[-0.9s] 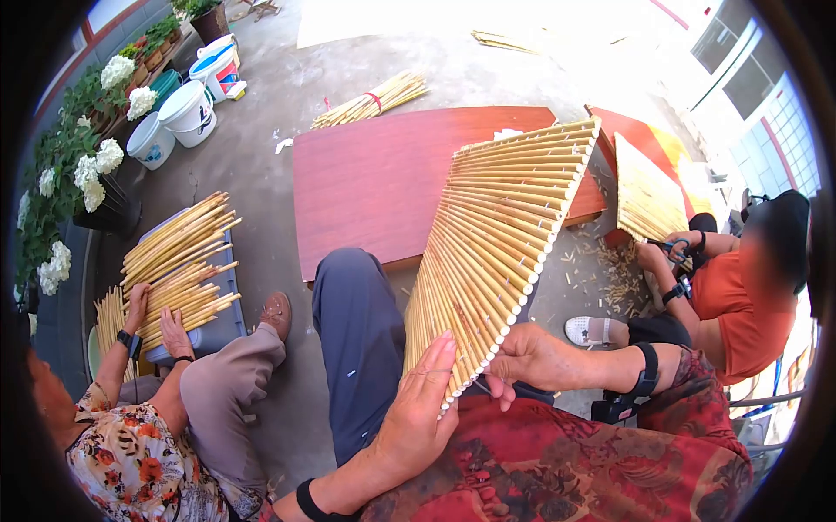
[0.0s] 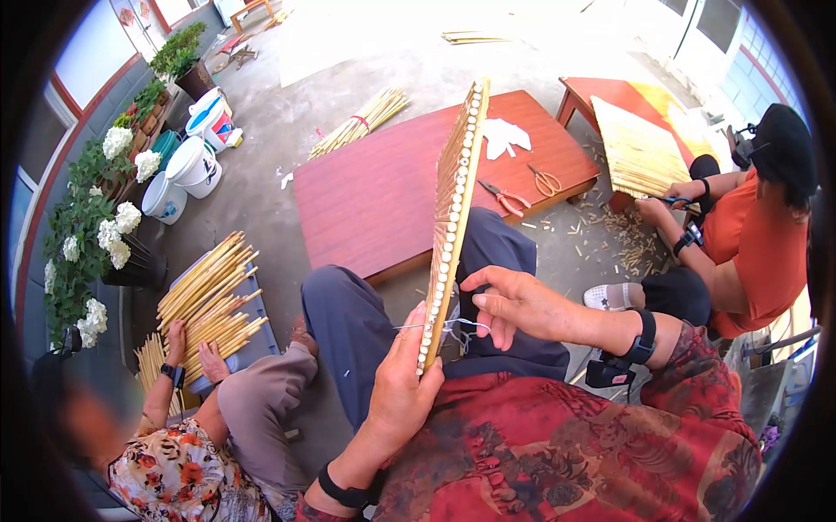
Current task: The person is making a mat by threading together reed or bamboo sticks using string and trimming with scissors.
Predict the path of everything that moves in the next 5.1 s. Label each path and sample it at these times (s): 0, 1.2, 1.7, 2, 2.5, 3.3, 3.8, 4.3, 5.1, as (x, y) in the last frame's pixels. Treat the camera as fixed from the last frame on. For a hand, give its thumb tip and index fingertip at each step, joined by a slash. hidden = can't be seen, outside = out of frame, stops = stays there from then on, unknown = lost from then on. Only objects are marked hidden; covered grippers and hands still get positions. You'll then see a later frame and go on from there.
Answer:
woven reed mat: (453, 222) (392, 207) (391, 214) (386, 215) (381, 215) (391, 215) (414, 213) stops
red-handled pliers: (503, 197) (503, 197) (503, 197) (498, 196) (498, 198) (450, 265) (453, 277) (437, 281) (429, 272)
left hand: (436, 361)/(424, 309) (392, 279)/(392, 251) (380, 295)/(385, 273) (378, 295)/(384, 273) (367, 311)/(348, 292) (391, 290)/(388, 284) (394, 294)/(400, 296) (435, 289)/(443, 287) (421, 289)/(431, 290)
right hand: (476, 302)/(467, 294) (452, 205)/(436, 215) (476, 237)/(481, 249) (514, 199)/(513, 195) (509, 199)/(508, 196) (455, 265)/(458, 259) (456, 273)/(462, 269) (439, 278)/(446, 273) (450, 277)/(445, 264)

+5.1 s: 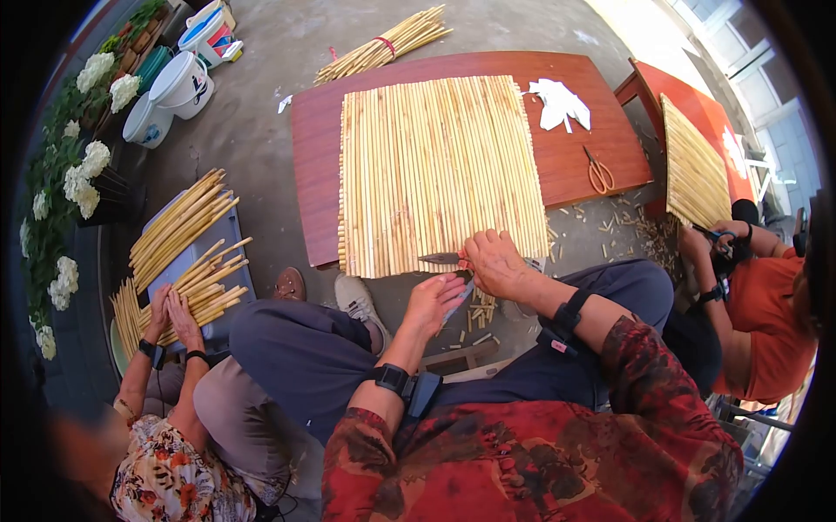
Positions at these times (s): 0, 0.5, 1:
left hand: (439, 276)/(448, 274) (415, 262)/(423, 258) (421, 263)/(427, 257)

